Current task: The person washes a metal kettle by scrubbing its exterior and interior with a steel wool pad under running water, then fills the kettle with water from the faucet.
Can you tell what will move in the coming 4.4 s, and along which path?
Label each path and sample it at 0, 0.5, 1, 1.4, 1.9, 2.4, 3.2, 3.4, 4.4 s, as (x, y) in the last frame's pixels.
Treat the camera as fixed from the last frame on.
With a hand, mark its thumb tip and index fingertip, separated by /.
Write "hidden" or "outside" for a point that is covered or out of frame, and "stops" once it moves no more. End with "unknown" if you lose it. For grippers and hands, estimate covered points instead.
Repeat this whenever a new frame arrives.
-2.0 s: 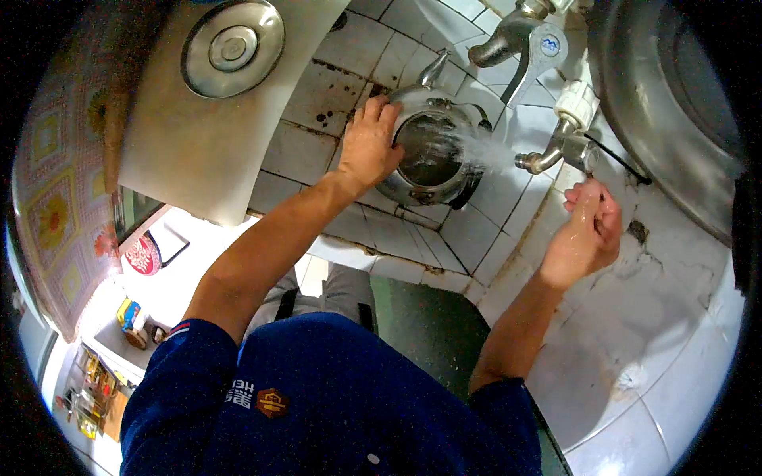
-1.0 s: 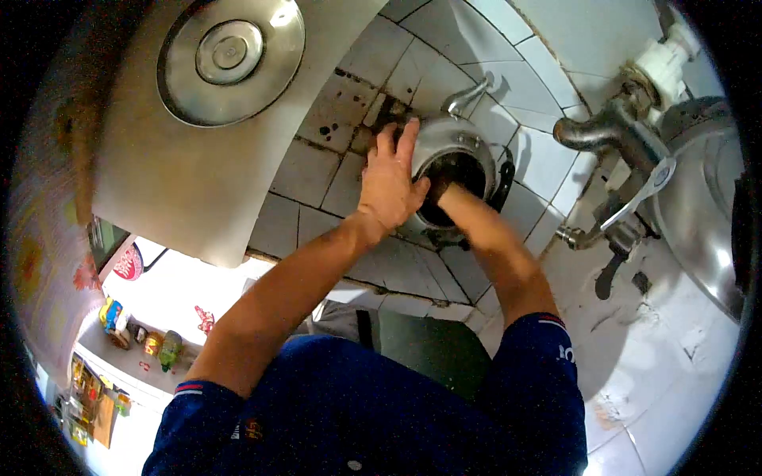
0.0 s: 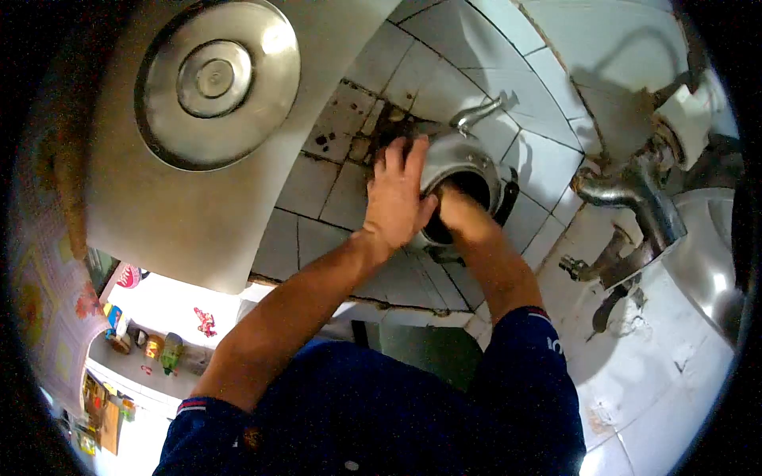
stainless steel kettle with black handle: (450, 188) (456, 189) (456, 192) (458, 193) (459, 201) (440, 197) (400, 178) (394, 175) (409, 190)
left hand: (426, 204)/(422, 143) (429, 199)/(423, 137) (429, 202)/(426, 142) (434, 199)/(430, 145) (435, 203)/(435, 147) (406, 200)/(404, 142) (377, 220)/(383, 207) (384, 223)/(388, 211) (393, 243)/(392, 230)

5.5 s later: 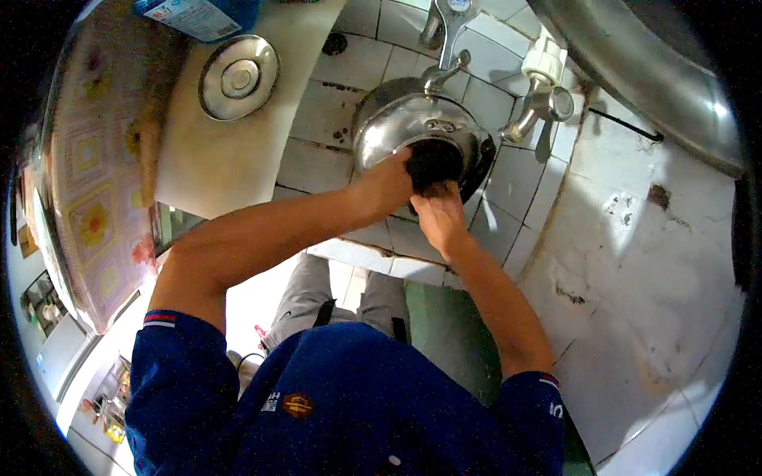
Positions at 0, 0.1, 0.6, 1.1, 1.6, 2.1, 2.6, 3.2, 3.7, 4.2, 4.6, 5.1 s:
stainless steel kettle with black handle: (419, 143) (418, 141) (427, 146) (418, 145) (419, 143) (423, 146) (428, 151) (404, 162) (410, 164) (399, 148) stops
left hand: (392, 189)/(403, 183) (390, 195)/(398, 189) (411, 208)/(408, 201) (414, 188)/(421, 176) (382, 184)/(347, 155) (389, 176)/(350, 140) (387, 179)/(356, 137) (379, 159)/(365, 126) (400, 165)/(397, 134) (393, 152)/(395, 131) (397, 157)/(405, 136) (404, 154)/(410, 143)
right hand: (424, 205)/(418, 195) (416, 204)/(410, 192) (403, 175)/(403, 165) (399, 207)/(398, 196) (381, 211)/(389, 195) (404, 167)/(405, 159) (412, 186)/(413, 180) (403, 204)/(407, 202) (381, 188)/(382, 186) (400, 186)/(400, 188) (414, 163)/(415, 159) (388, 153)/(389, 149)

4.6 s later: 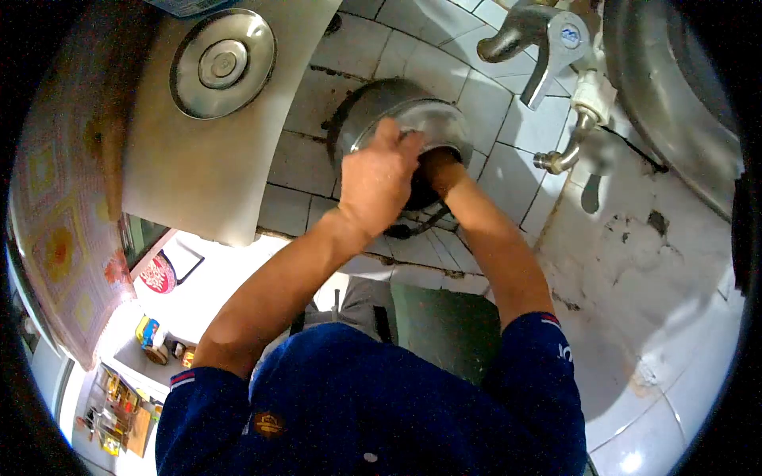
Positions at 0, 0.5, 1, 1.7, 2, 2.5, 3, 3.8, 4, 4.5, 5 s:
stainless steel kettle with black handle: (402, 148) (404, 146) (402, 146) (402, 149) (400, 151) (426, 160) (443, 128) (429, 156) (403, 144) (391, 152) (392, 162)
left hand: (410, 164)/(420, 142) (418, 162)/(426, 150) (413, 162)/(419, 148) (411, 162)/(417, 149) (403, 152)/(407, 133) (369, 147)/(365, 115) (338, 206)/(337, 193) (317, 231)/(321, 217) (325, 225)/(329, 212) (308, 223)/(313, 211) (311, 237)/(311, 225)
right hand: (411, 160)/(411, 155) (384, 148)/(383, 143) (393, 160)/(392, 153) (382, 164)/(382, 155) (386, 199)/(382, 186) (405, 206)/(439, 176) (413, 170)/(448, 138) (388, 192)/(418, 147) (372, 201)/(397, 152) (426, 176)/(447, 138) (492, 144)/(468, 132)

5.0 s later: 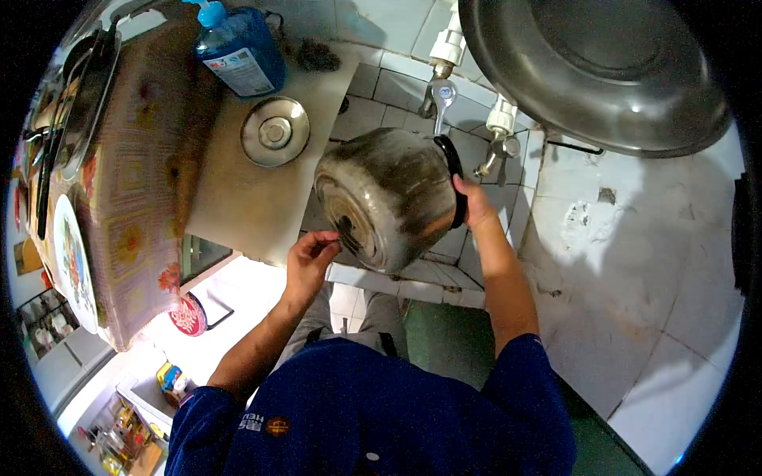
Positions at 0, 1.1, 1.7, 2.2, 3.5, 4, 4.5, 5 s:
stainless steel kettle with black handle: (388, 198) (397, 174) (396, 187) (407, 191) (442, 202) (453, 202) stops
small metal faucet lever handle: (507, 158) (507, 158) (507, 158) (507, 158) (519, 163) (525, 160) stops
left hand: (335, 246)/(335, 239) (351, 237)/(352, 230) (350, 235)/(352, 228) (359, 223)/(362, 214) (522, 185)/(527, 180) (532, 176)/(534, 174) (531, 177)/(531, 175) (528, 177)/(528, 176)
right hand: (452, 174)/(438, 171) (473, 166)/(454, 156) (468, 167)/(448, 163) (402, 232)/(412, 197) (425, 237)/(427, 209) (432, 245)/(434, 215) stops

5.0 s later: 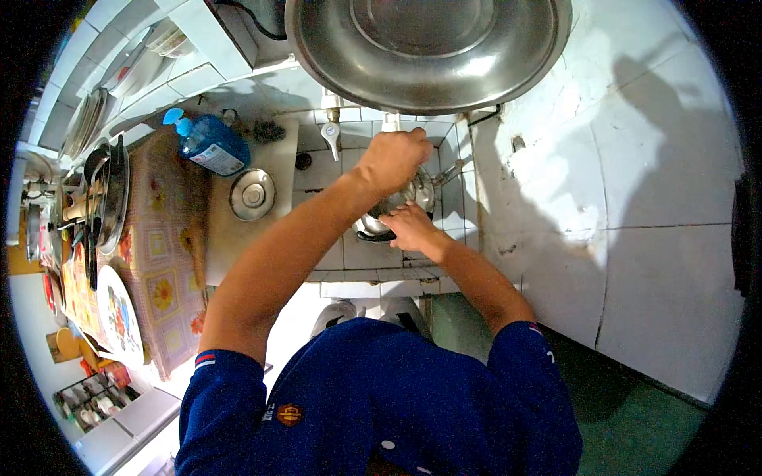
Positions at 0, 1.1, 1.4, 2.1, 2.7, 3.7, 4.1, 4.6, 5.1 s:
stainless steel kettle with black handle: (394, 202) (375, 201) (358, 209) (359, 206) (342, 210) (345, 214) (351, 217) (339, 215) (339, 211)
small metal faucet lever handle: (410, 145) (396, 154) stops
left hand: (414, 160)/(415, 158) (315, 232)/(315, 223) (300, 268)/(298, 261) (304, 279)/(303, 273) (302, 266)/(299, 260) (320, 195)/(309, 182) (303, 180)/(325, 191) (304, 193)/(290, 191) (327, 226)/(295, 204)
right hand: (393, 244)/(385, 221) (369, 243)/(368, 216) (360, 254)/(351, 225) (361, 252)/(357, 223) (360, 257)/(349, 232) (382, 257)/(356, 243) (389, 265)/(364, 250) (372, 254)/(367, 249) (356, 235)/(344, 226)

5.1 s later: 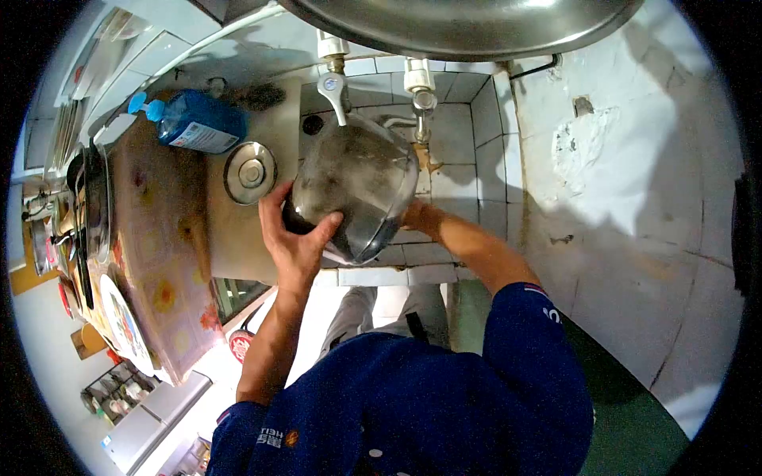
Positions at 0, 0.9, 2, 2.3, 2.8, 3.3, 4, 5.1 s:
stainless steel kettle with black handle: (352, 188) (374, 189) (410, 237) (416, 250) (400, 257) (372, 243) (368, 233) (365, 219)
left hand: (335, 215)/(292, 187) (333, 183)/(312, 170) (399, 166)/(416, 172) (414, 172)/(430, 183) (415, 186)/(432, 201) (370, 186)/(391, 195) (325, 202)/(343, 200) (296, 220)/(307, 209)
right hand: (377, 213)/(361, 202) (414, 221)/(399, 209) (415, 229)/(381, 227) (407, 211)/(384, 219) (401, 219)/(404, 216) (387, 187)/(382, 185) (386, 143)/(388, 145) (383, 154)/(384, 164)

